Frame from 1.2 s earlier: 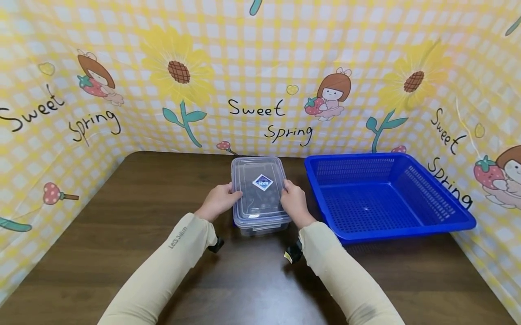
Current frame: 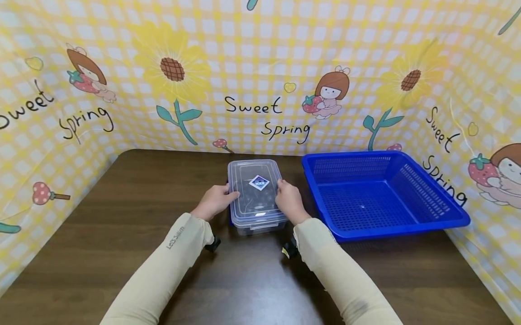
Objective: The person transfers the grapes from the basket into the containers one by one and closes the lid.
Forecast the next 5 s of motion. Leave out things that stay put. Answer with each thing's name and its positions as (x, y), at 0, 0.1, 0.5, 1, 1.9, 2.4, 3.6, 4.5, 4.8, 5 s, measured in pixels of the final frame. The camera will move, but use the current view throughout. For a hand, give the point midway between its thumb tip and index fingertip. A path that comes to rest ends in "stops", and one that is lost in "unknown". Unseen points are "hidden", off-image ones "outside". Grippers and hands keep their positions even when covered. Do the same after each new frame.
clear lidded plastic container with blue latches: (256, 196) (257, 195) (257, 196) (246, 198) stops
left hand: (228, 189) (228, 190) (230, 195) (218, 190) (215, 192) (214, 192) (213, 194) stops
right hand: (269, 184) (269, 185) (269, 184) (259, 192) (264, 191) (265, 189) (258, 190) stops

